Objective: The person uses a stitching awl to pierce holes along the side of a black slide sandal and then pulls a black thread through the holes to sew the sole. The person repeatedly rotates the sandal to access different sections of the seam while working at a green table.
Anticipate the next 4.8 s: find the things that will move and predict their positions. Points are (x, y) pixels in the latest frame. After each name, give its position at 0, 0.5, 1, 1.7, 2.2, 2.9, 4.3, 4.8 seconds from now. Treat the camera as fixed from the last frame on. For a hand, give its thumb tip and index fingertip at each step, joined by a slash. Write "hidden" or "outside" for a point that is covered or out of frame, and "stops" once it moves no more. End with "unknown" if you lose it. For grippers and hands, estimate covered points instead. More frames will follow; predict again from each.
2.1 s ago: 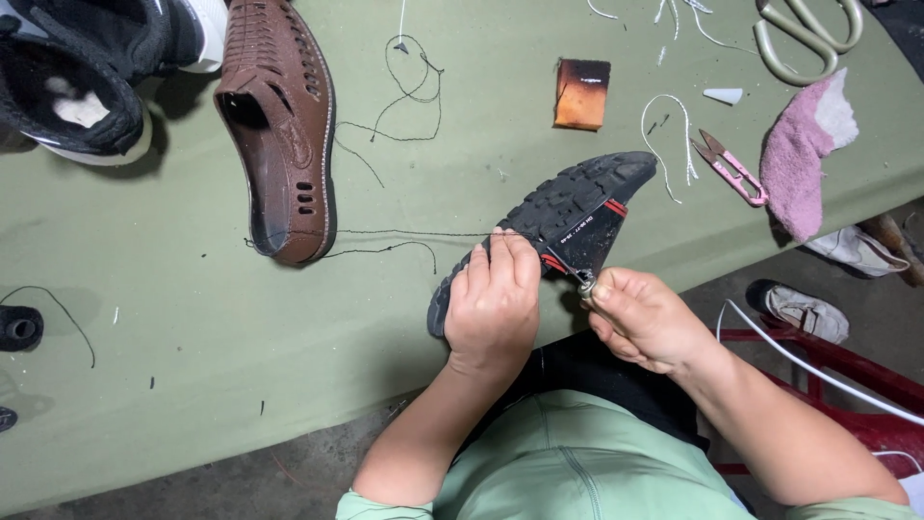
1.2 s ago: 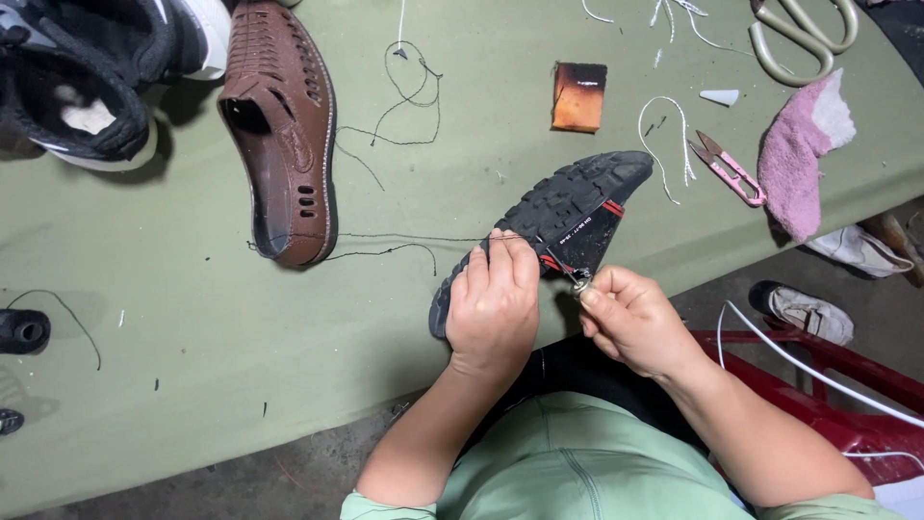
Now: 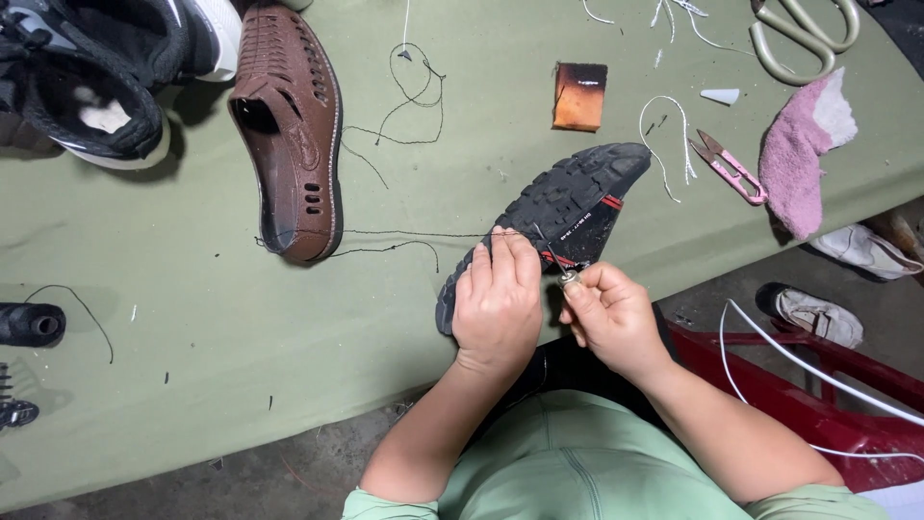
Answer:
black sewing thread: (416, 235) (416, 238) (402, 201) (383, 247) (387, 239) (388, 227) (396, 270) (396, 270)
left hand: (512, 252)/(510, 233) (516, 256)/(516, 235) (512, 239)/(511, 209) (536, 241)/(534, 231) (524, 254)/(520, 241) (544, 212)/(526, 220) (562, 279)/(532, 241) (532, 271)/(529, 228)
right hand: (572, 283)/(569, 293) (573, 279)/(568, 293) (577, 287)/(567, 293) (584, 285)/(562, 287) (582, 286)/(560, 289) (577, 288)/(564, 285) (576, 299)/(580, 272) (577, 286)/(575, 263)

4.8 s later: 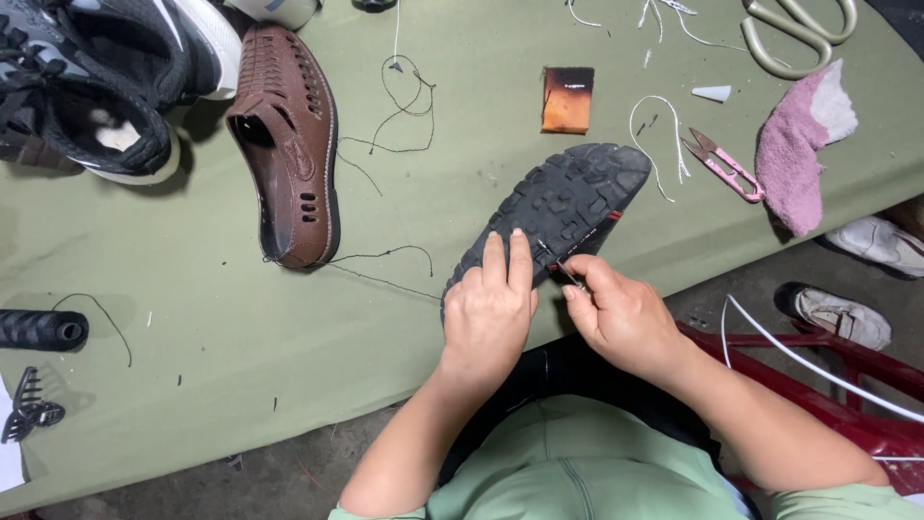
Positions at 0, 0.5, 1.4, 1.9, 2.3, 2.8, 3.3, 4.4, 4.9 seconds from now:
wooden-handled stitching awl: (577, 285) (577, 282) (580, 288) (580, 295) (582, 301) (591, 298) (589, 305) (641, 284) (550, 271)
left hand: (522, 274)/(516, 232) (509, 280)/(511, 224) (513, 287)/(503, 225) (512, 288)/(505, 226) (519, 288)/(508, 227) (519, 290)/(508, 228) (523, 285)/(508, 228) (533, 272)/(495, 231) (535, 271)/(497, 231)
right hand: (569, 288)/(568, 265) (566, 293)/(568, 270) (577, 310)/(583, 283) (575, 316)/(583, 291) (586, 312)/(568, 307) (591, 323)/(603, 294) (598, 322)/(581, 312) (599, 288)/(608, 288) (552, 252)/(554, 243)

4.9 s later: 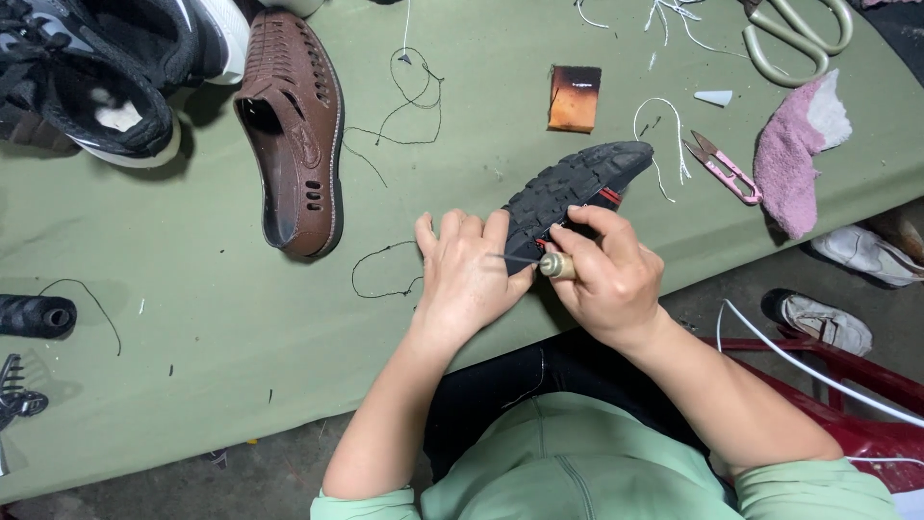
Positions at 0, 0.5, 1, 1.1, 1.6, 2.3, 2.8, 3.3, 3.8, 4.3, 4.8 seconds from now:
wooden-handled stitching awl: (552, 264) (579, 242) (576, 240) (564, 235) (564, 240) (550, 234) (593, 226) (547, 236) (590, 231) (554, 236) (584, 227)
left hand: (535, 265)/(499, 225) (535, 263)/(495, 226) (533, 264)/(494, 229) (535, 260)/(494, 231) (540, 258)/(491, 240) (548, 260)/(494, 240) (539, 255)/(490, 250) stops
right hand: (555, 245)/(556, 236) (571, 248)/(566, 242) (557, 243)/(565, 233) (548, 240)/(557, 231) (560, 245)/(560, 239) (552, 236)/(554, 233) (574, 235)/(574, 229) (556, 236)/(557, 231) (564, 237)/(569, 225) (554, 243)/(554, 236) (565, 235)/(566, 228)

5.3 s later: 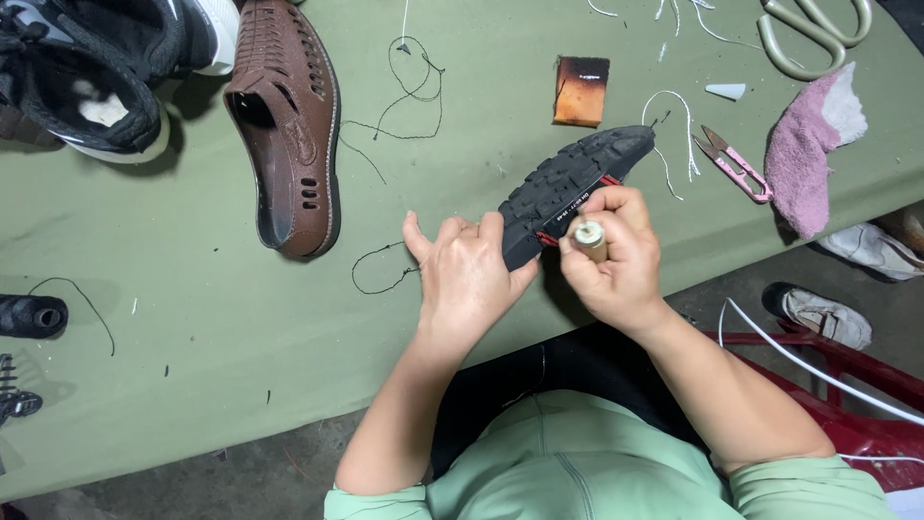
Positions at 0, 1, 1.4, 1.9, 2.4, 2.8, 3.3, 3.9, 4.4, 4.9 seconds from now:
wooden-handled stitching awl: (588, 234) (609, 226) (576, 233) (600, 229) (609, 219) (594, 225) (599, 229) (624, 282) (685, 312) (708, 298)
black sewing thread: (378, 269) (379, 267) (379, 268) (377, 266) (379, 267) (383, 266) (388, 263) (567, 277) (590, 286) (604, 276)
left hand: (542, 254)/(493, 250) (542, 254)/(492, 247) (541, 255)/(493, 246) (539, 256)/(492, 240) (538, 252)/(489, 234) (543, 256)/(491, 243) (541, 256)/(490, 240) (535, 254)/(488, 226) stops
right hand: (564, 242)/(568, 237) (575, 245)/(574, 243) (556, 243)/(566, 228) (562, 256)/(562, 254) (568, 245)/(578, 245) (568, 256)/(563, 247) (568, 257)/(552, 242) (575, 311)/(574, 312) (627, 346)/(614, 346) (638, 319)/(629, 314)

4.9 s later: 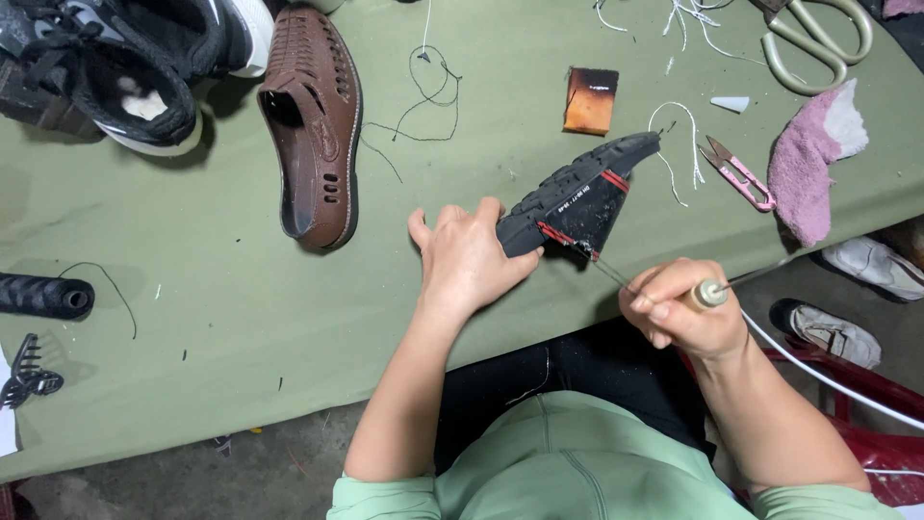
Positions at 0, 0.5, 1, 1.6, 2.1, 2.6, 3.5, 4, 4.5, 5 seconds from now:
black slide sandal with red trim: (554, 212) (552, 213) (551, 210) (548, 208) (546, 206) (547, 208) (549, 208) (486, 191) (557, 188) (569, 233)
wooden-handled stitching awl: (709, 293) (786, 313) (808, 317) (823, 323) outside outside outside (757, 224) (656, 269) (710, 232)
black sewing thread: (609, 272) (650, 276) (658, 273) (660, 279) (684, 279) (690, 276) (717, 165) (680, 143) stops
small orange and black box: (591, 101) (591, 101) (591, 101) (591, 101) (591, 101) (591, 101) (591, 101) (553, 100) stops
left hand: (535, 254)/(497, 222) (533, 253)/(497, 220) (531, 249)/(494, 225) (530, 247)/(492, 221) (527, 247)/(493, 221) (527, 249)/(491, 225) (541, 256)/(511, 212) (509, 228)/(483, 212) (509, 248)/(500, 218) (516, 268)/(502, 241)
right hand: (641, 313)/(633, 308) (731, 336)/(702, 320) (734, 325)/(719, 313) (746, 332)/(728, 318) (861, 387)/(859, 391) (872, 364)/(878, 363) (907, 92)/(899, 87) (703, 226)/(698, 198) (620, 278)/(625, 226) (687, 237)/(659, 213)

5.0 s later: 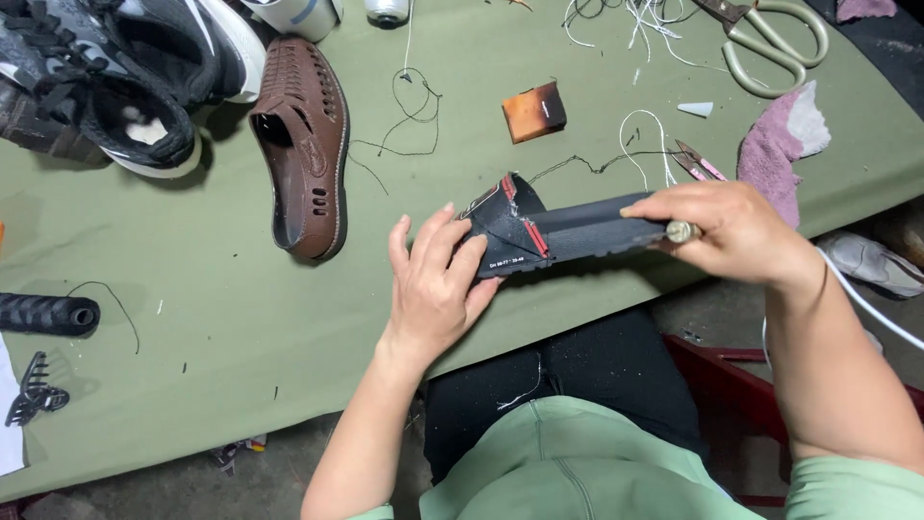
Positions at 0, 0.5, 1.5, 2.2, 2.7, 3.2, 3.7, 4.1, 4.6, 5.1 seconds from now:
black slide sandal with red trim: (546, 235) (550, 196) (542, 176) (543, 175) (540, 171) (538, 172) (541, 172) (535, 167) stops
wooden-handled stitching awl: (680, 231) (662, 161) (564, 253) (565, 250) (571, 247) (568, 244) (579, 243) (565, 244) (552, 239) (553, 233)
left hand: (496, 271)/(480, 245) (511, 237)/(505, 214) (505, 202)/(496, 180) (506, 203)/(498, 181) (517, 204)/(505, 181) (513, 206)/(506, 184) (514, 210)/(507, 188) (508, 205)/(505, 184) stops
right hand: (660, 237)/(630, 214) (635, 188)/(608, 150) (568, 273)/(563, 243) (573, 274)/(566, 245) (571, 265)/(568, 237) (571, 262)/(561, 242) (573, 260)/(583, 247) (571, 266)/(561, 246) (547, 254)/(548, 230) (548, 242)/(547, 221)

